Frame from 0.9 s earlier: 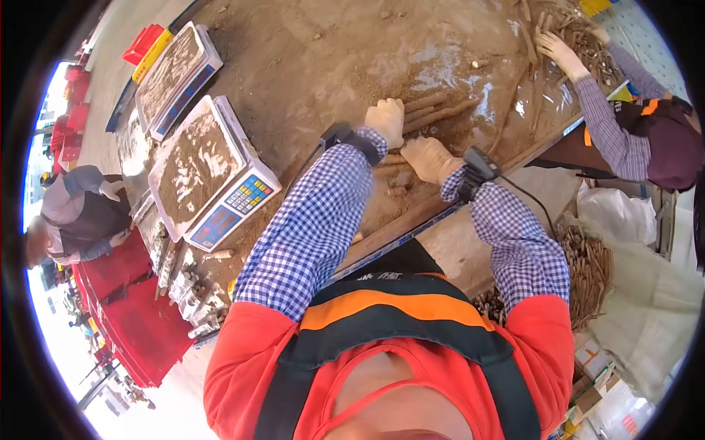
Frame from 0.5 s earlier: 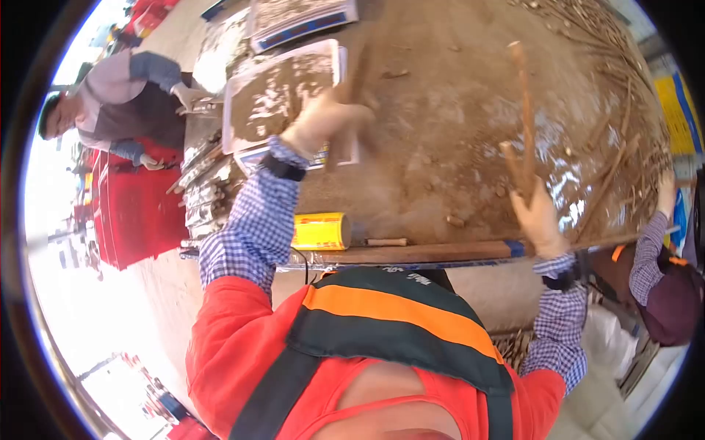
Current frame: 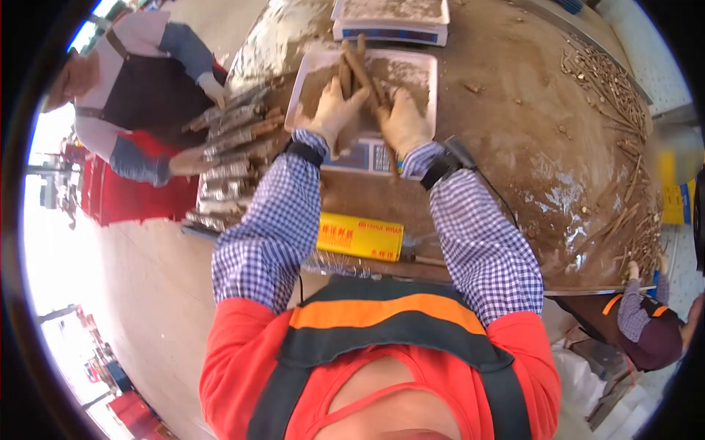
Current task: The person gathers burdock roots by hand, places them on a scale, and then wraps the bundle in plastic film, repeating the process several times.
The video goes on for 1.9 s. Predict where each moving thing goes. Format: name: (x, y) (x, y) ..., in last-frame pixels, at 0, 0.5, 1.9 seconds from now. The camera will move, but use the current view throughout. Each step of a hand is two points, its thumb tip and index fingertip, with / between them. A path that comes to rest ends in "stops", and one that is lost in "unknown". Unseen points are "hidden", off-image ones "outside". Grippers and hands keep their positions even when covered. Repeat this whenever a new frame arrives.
bunch of burdock roots: (345, 86) (344, 104) (344, 104)
left hand: (365, 93)/(335, 79) (280, 96)/(272, 75) (315, 92)/(315, 88)
right hand: (380, 109)/(399, 94) (430, 123)/(437, 119) (582, 238)/(579, 237)

